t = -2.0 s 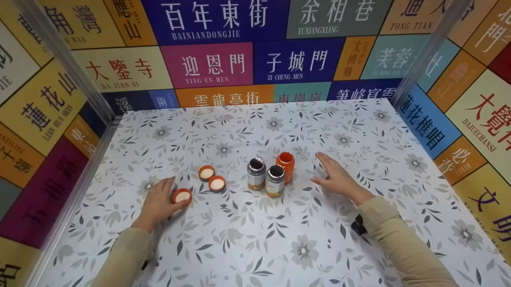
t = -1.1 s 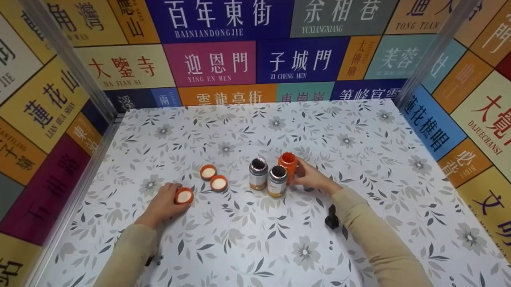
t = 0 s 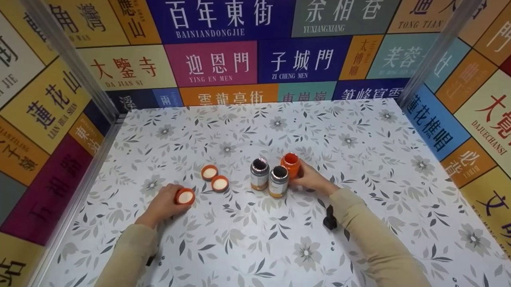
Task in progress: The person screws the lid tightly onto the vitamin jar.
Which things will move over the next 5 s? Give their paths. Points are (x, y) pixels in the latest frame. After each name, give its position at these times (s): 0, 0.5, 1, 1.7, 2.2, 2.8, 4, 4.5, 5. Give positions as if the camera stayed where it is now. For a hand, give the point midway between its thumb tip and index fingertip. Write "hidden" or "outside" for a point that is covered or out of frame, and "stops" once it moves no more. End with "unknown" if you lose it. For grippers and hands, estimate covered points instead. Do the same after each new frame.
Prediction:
orange vitamin jar: (291, 167) (296, 173) (301, 185) (300, 192) stops
orange lid: (185, 197) (186, 197) (185, 197) (183, 194) (190, 185) (217, 171) (286, 172) (294, 173) (293, 173)
left hand: (193, 194) (193, 194) (192, 194) (189, 191) (197, 181) (223, 168) (290, 172) (298, 176) (297, 174)
right hand: (293, 167) (298, 171) (303, 183) (302, 188) stops

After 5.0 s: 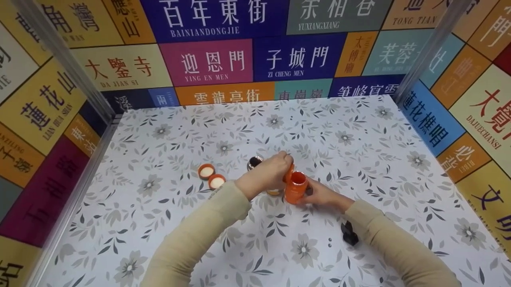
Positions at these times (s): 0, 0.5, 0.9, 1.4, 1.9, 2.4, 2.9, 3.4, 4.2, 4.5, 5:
orange lid: (289, 171) (294, 176) stops
left hand: (293, 172) (297, 174) (304, 174) (307, 174) (307, 175) (303, 175) stops

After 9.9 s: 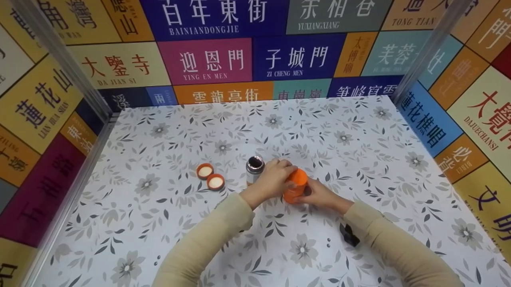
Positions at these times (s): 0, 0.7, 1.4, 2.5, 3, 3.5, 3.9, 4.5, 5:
orange vitamin jar: (294, 193) (293, 194) (294, 192) (293, 194) (294, 194) (293, 194) (294, 193) (297, 183) (308, 166)
orange lid: (297, 178) (297, 177) (298, 178) (298, 178) (299, 179) (298, 179) (297, 179) (300, 170) (313, 154)
left hand: (301, 172) (303, 174) (301, 173) (303, 173) (304, 175) (305, 176) (304, 175) (279, 157) (242, 159)
right hand: (297, 184) (297, 184) (296, 183) (295, 185) (297, 185) (297, 185) (296, 186) (301, 177) (312, 163)

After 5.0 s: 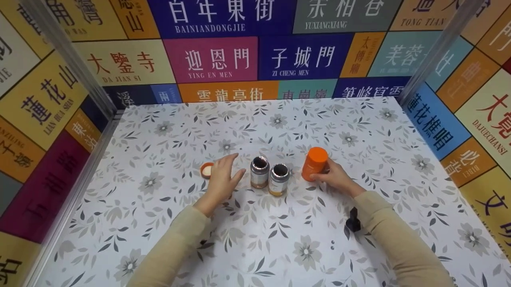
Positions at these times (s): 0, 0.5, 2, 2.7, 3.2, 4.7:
gray vitamin jar: (278, 180) (278, 180) (278, 181) (281, 184) (284, 193) (284, 191)
left hand: (247, 159) (223, 170) (225, 181) (225, 182) (226, 181) (236, 181)
right hand: (317, 165) (317, 163) (283, 178) (284, 179) (287, 190) (289, 187)

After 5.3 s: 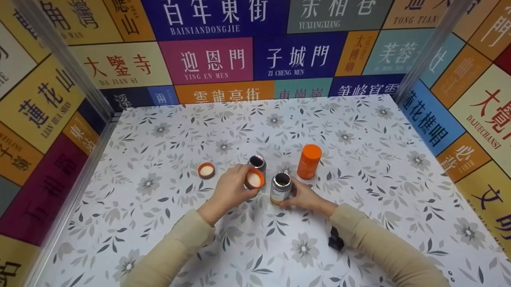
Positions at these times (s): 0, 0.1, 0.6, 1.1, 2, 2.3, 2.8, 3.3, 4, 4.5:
gray lid with orange interior: (254, 179) (257, 180) (268, 177) (271, 174) (284, 177) stops
left hand: (261, 176) (263, 176) (272, 173) (279, 172) (292, 174) (293, 176) (293, 176) stops

